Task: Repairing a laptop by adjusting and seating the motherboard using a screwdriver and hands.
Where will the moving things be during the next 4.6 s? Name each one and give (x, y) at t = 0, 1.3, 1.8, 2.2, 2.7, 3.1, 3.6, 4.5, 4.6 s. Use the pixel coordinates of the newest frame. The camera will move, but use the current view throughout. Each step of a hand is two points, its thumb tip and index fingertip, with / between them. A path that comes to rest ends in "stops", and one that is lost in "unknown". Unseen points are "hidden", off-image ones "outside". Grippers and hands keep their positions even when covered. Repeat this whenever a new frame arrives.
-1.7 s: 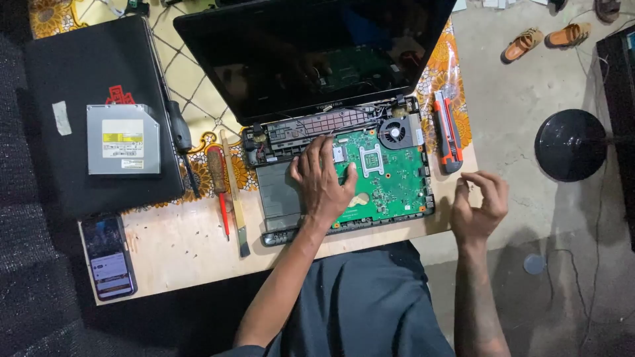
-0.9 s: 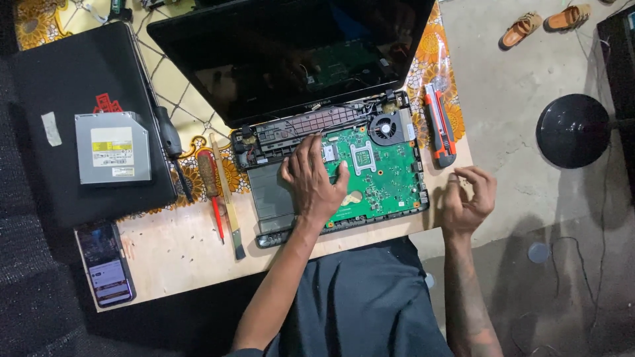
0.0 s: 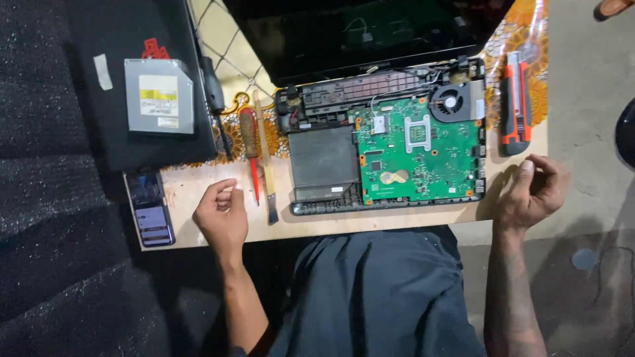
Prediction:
red screwdriver with tan handle: (251, 149) (356, 177) (513, 202) (577, 210) (549, 207) (458, 177) (411, 170) (395, 176) (395, 177)
left hand: (235, 190)/(236, 183) (343, 191)/(349, 174) (366, 185)/(371, 183) (356, 181)/(357, 177) (364, 174)/(357, 154) (364, 173)/(359, 154) (364, 174)/(358, 154) (363, 174)/(359, 160) (364, 175)/(359, 161)
right hand: (532, 162)/(533, 159) (430, 194)/(471, 141) (520, 214)/(617, 196) (584, 218)/outside (554, 214)/outside (460, 192)/(511, 182) (402, 175)/(447, 161) (387, 183)/(425, 166) (389, 182)/(424, 167)

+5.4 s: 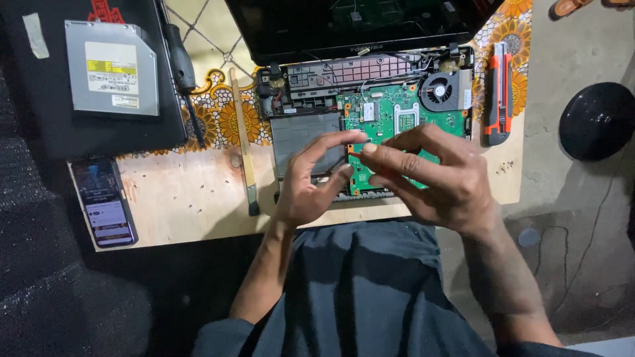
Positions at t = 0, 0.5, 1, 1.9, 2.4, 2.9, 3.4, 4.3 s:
red screwdriver with tan handle: (382, 159) (368, 161) (364, 159) (365, 144) (375, 141) (372, 148) (380, 152) (414, 144)
left hand: (358, 166)/(362, 134) (364, 167)/(363, 138) (356, 161)/(363, 142) (354, 154)/(355, 137) (355, 155)/(361, 140) (351, 160)/(353, 155) (345, 157)/(351, 156) (339, 151)/(340, 152)
right hand: (373, 171)/(364, 154) (372, 181)/(355, 174) (356, 167)/(355, 145) (349, 162)/(356, 150) (353, 156)/(361, 155) (354, 158)/(358, 162) (353, 158)/(357, 162) (363, 150)/(370, 142)

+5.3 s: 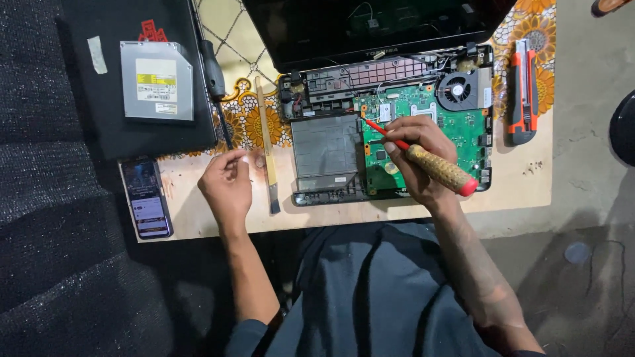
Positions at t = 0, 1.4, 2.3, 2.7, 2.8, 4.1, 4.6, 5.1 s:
red screwdriver with tan handle: (425, 161) (409, 165) (416, 130) (411, 130) (411, 128) (387, 127) (372, 130) (381, 123)
left hand: (243, 161)/(243, 154) (249, 182)/(253, 176) (253, 173)/(257, 168) (254, 171)/(255, 167) (253, 170)/(254, 166) (391, 134)/(396, 114) (379, 129)/(383, 119) (386, 130)/(395, 115)
right hand: (385, 140)/(386, 138) (374, 143)/(372, 142) (378, 124)/(389, 132) (376, 127)/(388, 137) (376, 128)/(388, 136) (394, 138)/(396, 140) (363, 129)/(367, 121) (370, 124)/(371, 122)

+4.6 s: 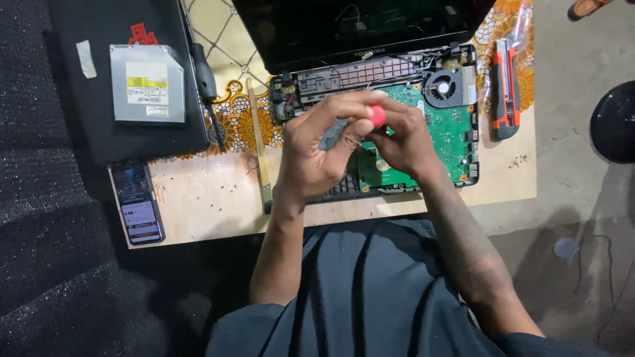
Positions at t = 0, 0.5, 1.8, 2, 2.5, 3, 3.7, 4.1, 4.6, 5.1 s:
red screwdriver with tan handle: (363, 127) (372, 120) (391, 110) (407, 105) (432, 112) (463, 122) (554, 135) (488, 136) stops
left hand: (370, 123)/(374, 114) (377, 124)/(385, 110) (320, 127)/(326, 115) (331, 140)/(336, 127) (334, 149)/(332, 140) (253, 187)/(250, 183) (258, 169)/(257, 161) (347, 114)/(342, 108) (338, 106)/(338, 105) (345, 109)/(339, 107)
right hand: (355, 128)/(358, 120) (362, 122)/(362, 121) (360, 123)/(364, 122) (362, 124)/(366, 121) (375, 132)/(382, 120) (405, 134)/(416, 122) (518, 160)/(514, 157) (486, 150)/(484, 156) stops

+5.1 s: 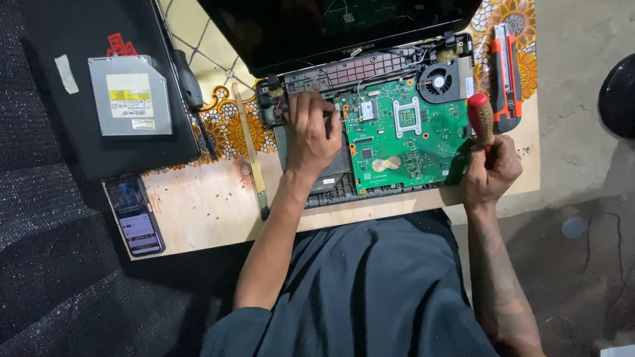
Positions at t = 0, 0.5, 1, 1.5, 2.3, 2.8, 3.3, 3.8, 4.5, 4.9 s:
red screwdriver with tan handle: (483, 127) (450, 119) (351, 72) (350, 76) (348, 77) (505, 89) (491, 139) (490, 142) (494, 143) (496, 142)
left hand: (334, 111)/(328, 110) (333, 107)/(330, 110) (335, 102)/(332, 109) (335, 108)/(331, 114) (329, 111)/(314, 111) (352, 163)/(347, 145) (362, 166)/(350, 145) (358, 165)/(348, 147) (341, 160)/(349, 143) (341, 156)/(347, 135)
right hand: (482, 147)/(481, 147) (453, 132)/(451, 129) (359, 112)/(369, 100) (362, 111)/(368, 99) (359, 114)/(367, 96) (467, 113)/(481, 119) (467, 156)/(477, 152) (464, 160)/(475, 158) (472, 160)/(480, 148) (471, 161)/(480, 148)

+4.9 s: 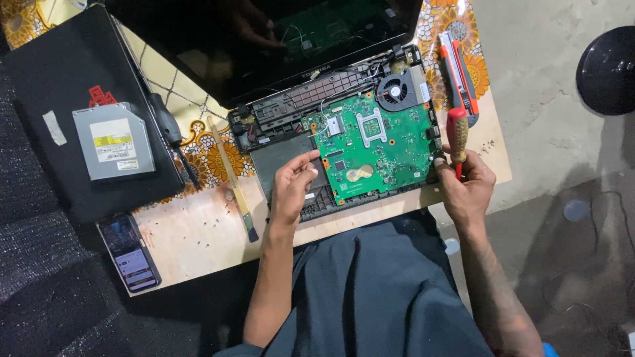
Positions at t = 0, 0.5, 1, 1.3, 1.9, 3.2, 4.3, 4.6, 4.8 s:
left hand: (314, 173)/(318, 153) (318, 174)/(319, 154) (330, 198)/(322, 166) (339, 206)/(321, 166) (344, 201)/(322, 164) (160, 288)/(134, 282) (149, 283)/(115, 267) (150, 277)/(115, 266) (150, 269)/(117, 261)

